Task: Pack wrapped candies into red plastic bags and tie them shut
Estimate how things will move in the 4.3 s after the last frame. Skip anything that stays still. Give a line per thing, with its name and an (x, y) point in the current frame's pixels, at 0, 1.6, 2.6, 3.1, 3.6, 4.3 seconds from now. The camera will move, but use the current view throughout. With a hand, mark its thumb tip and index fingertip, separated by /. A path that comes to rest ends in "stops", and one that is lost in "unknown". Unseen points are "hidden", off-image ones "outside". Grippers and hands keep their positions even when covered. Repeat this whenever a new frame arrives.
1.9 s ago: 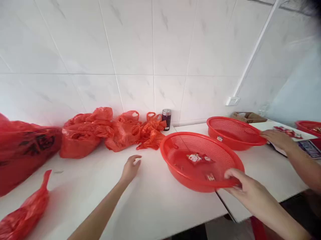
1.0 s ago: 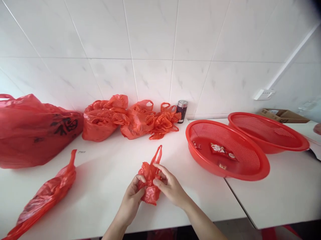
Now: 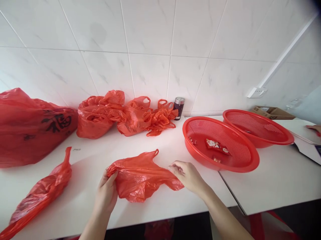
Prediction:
small red plastic bag: (142, 177) (141, 170) (168, 202) (165, 194) (171, 179) (174, 181)
handful of wrapped candies: (216, 145) (216, 145) (216, 145) (213, 153) (210, 153) (167, 173)
left hand: (119, 169)/(116, 167) (104, 169)/(98, 163) (136, 195)/(142, 178) (143, 180)/(141, 166) (153, 174)/(146, 159) (158, 183)/(150, 155)
right hand: (170, 168)/(171, 174) (169, 172)/(156, 161) (205, 147)/(198, 131) (219, 166)/(207, 150) (213, 164)/(206, 154) (181, 178)/(164, 178)

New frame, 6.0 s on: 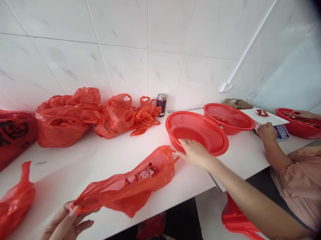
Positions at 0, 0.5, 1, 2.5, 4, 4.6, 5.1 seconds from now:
red plastic colander basket: (197, 133) (185, 131) stops
small red plastic bag: hidden hidden (128, 174) (119, 179) (122, 172) (124, 172) (125, 175)
right hand: (175, 155)/(176, 142) (175, 145)/(170, 136) (166, 128)/(162, 123) (123, 137)/(116, 136) (129, 154)/(131, 160) (136, 149)/(140, 157) (135, 146)/(135, 152)

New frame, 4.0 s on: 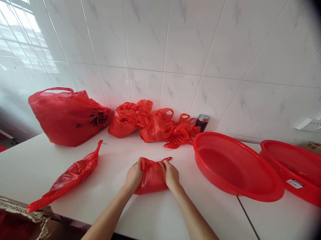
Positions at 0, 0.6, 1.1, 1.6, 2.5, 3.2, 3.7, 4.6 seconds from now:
small red plastic bag: (152, 177) (153, 176) (155, 178) (161, 178) (158, 176) (156, 178) (153, 177) hidden
left hand: (144, 165)/(144, 168) (141, 165)/(141, 170) (155, 165)/(159, 164) (149, 172)/(155, 167) (149, 165)/(153, 163) (145, 167)/(151, 162) (127, 162)/(130, 154) unknown
right hand: (161, 162)/(161, 168) (168, 160)/(169, 170) (169, 157)/(167, 162) (179, 155)/(179, 155) (165, 162)/(165, 166) (170, 159)/(168, 162) (177, 156)/(173, 159) (168, 158)/(169, 162)

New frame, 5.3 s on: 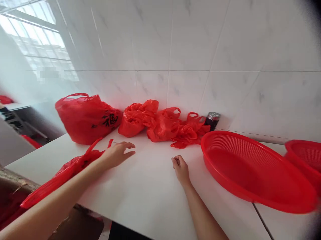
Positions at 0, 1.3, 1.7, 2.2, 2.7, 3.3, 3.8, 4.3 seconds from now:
red plastic colander basket: (306, 157) (306, 157) (306, 157) (306, 157) (306, 157) (306, 157) (306, 157) outside
small red plastic bag: hidden (172, 167) (165, 164) (179, 171) (180, 201) (170, 194) (172, 194) (174, 194)
left hand: (134, 152)/(134, 148) (168, 164)/(166, 160) (132, 167)/(131, 160) (156, 178)/(160, 173) (160, 190)/(161, 195) (149, 175)/(157, 170) unknown
right hand: (173, 158)/(174, 162) (178, 155)/(173, 155) (196, 161)/(190, 159) (197, 188)/(192, 185) (182, 205)/(175, 196) (194, 231)/(180, 217) (318, 183)/(318, 172) outside

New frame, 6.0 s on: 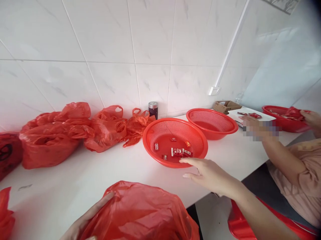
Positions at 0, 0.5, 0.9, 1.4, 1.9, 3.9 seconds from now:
red and white candy packet: (177, 153) (177, 153) (178, 153) (168, 141) (138, 190) (138, 190)
right hand: (185, 172)/(180, 159) (180, 165)/(171, 147) (187, 165)/(181, 160) (166, 148)/(165, 142) (150, 150)/(149, 147) (164, 149)/(162, 147)

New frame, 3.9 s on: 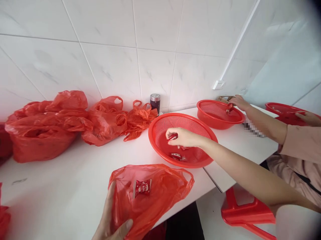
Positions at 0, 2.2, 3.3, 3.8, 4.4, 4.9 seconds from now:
small red plastic bag: (148, 197) (150, 201) (125, 199) (128, 190) (138, 197) (117, 197)
small red wrapped candies: (173, 137) (140, 201) hidden hidden hidden hidden
red wrapped candies: (177, 157) (166, 147) hidden hidden hidden hidden
left hand: (129, 209)/(113, 182) (128, 210)/(112, 184) (66, 198)/(66, 196) (49, 194)/(35, 195) (93, 200)/(95, 204) (29, 193)/(44, 179)
right hand: (170, 144)/(168, 142) (164, 159)/(159, 152) (176, 140)/(175, 136) (158, 134)/(152, 127) (158, 134)/(153, 129) (159, 122)/(153, 113)

